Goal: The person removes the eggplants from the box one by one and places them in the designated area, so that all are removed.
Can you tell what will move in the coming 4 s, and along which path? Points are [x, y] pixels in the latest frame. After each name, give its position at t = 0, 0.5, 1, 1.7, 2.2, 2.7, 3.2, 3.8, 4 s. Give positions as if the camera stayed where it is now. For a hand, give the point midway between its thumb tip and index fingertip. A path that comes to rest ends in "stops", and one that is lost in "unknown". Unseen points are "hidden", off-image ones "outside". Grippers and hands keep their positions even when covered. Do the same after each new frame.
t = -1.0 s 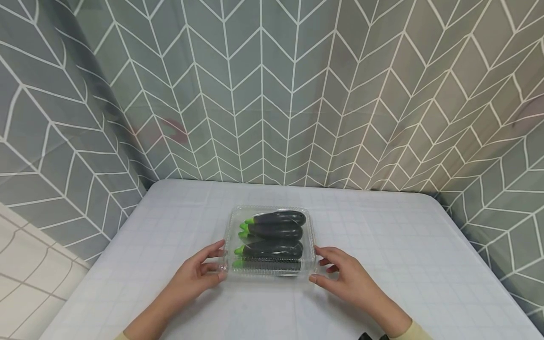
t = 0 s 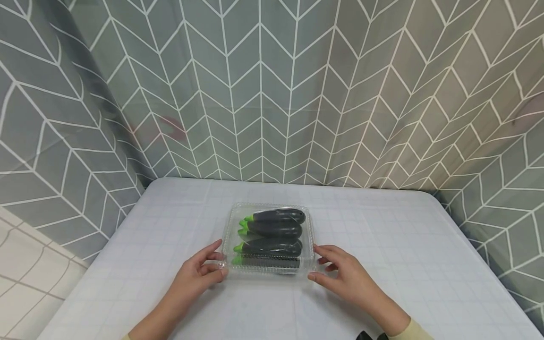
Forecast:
left hand: [222, 257] [223, 262] [225, 268] [233, 274] [244, 274] [256, 280] stops

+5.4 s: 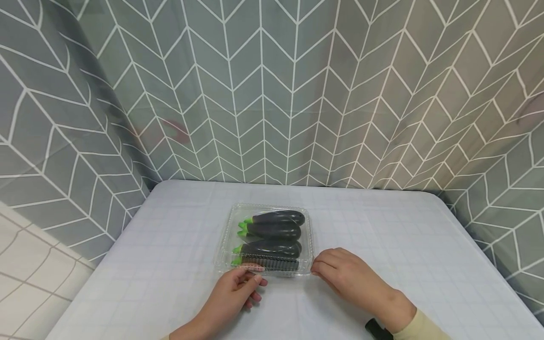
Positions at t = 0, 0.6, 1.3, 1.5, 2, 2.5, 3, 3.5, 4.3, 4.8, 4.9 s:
clear plastic clamshell box: [267, 242] [267, 241] [267, 241] [267, 240] [267, 241] [267, 241] [267, 240] [267, 239] [267, 235] [268, 228] [268, 228]
left hand: [260, 278] [261, 278] [261, 275] [260, 275] [241, 277] [211, 265] [212, 251] [211, 241] [217, 190] [224, 175] [226, 175]
right hand: [313, 275] [312, 271] [313, 273] [315, 272] [316, 269] [317, 265] [316, 255] [316, 247] [318, 191] [316, 171] [315, 173]

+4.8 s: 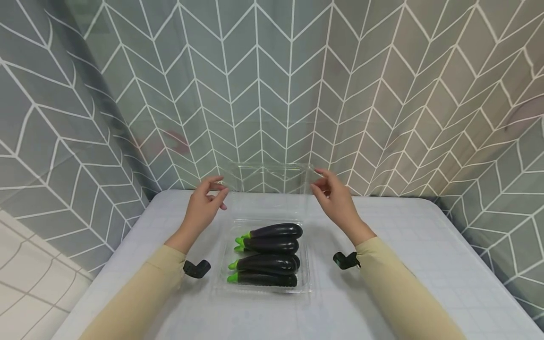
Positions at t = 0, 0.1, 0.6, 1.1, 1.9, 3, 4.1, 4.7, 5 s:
clear plastic clamshell box: [266, 236] [266, 236] [265, 243] stops
left hand: [223, 184] [224, 184] [229, 197] [229, 202] [230, 205] [225, 208] [215, 252] [217, 258] [217, 258]
right hand: [313, 179] [311, 181] [304, 198] [302, 206] stops

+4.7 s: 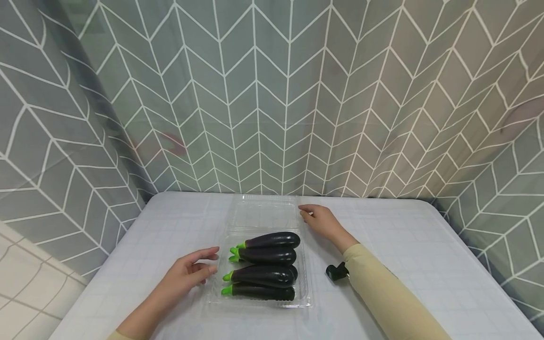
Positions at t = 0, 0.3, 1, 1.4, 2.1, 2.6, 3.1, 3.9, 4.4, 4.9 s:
dark purple eggplant: [272, 240] [272, 240] [272, 240] [272, 240] [271, 240] [271, 239] [269, 233] [281, 215] [304, 209] [321, 214]
right hand: [299, 210] [300, 208] [278, 225] [270, 237] [271, 242] [269, 241] [269, 233] [282, 218] [305, 211] [322, 212]

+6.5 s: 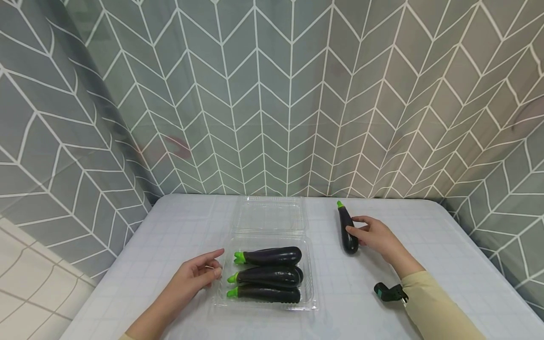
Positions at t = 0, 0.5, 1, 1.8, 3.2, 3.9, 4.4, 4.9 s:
right hand: [349, 225] [348, 228] [348, 229] [347, 229] [351, 216] [315, 213] [287, 226] [272, 246]

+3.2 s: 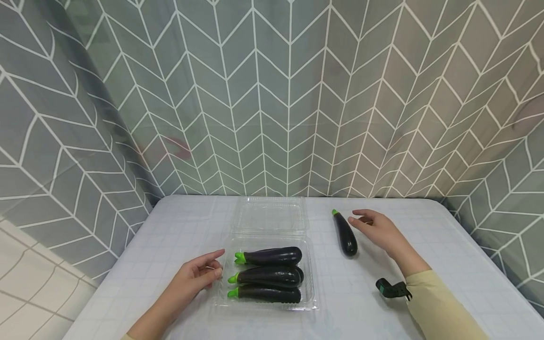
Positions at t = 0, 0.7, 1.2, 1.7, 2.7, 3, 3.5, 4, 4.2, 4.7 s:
dark purple eggplant: [273, 256] [273, 256] [273, 256] [273, 256] [271, 254] [270, 249] [282, 236] [302, 225] [312, 222] [337, 219]
right hand: [351, 216] [315, 213] [287, 226] [272, 246] [269, 258] [269, 250] [283, 236] [303, 226] [314, 222] [339, 218]

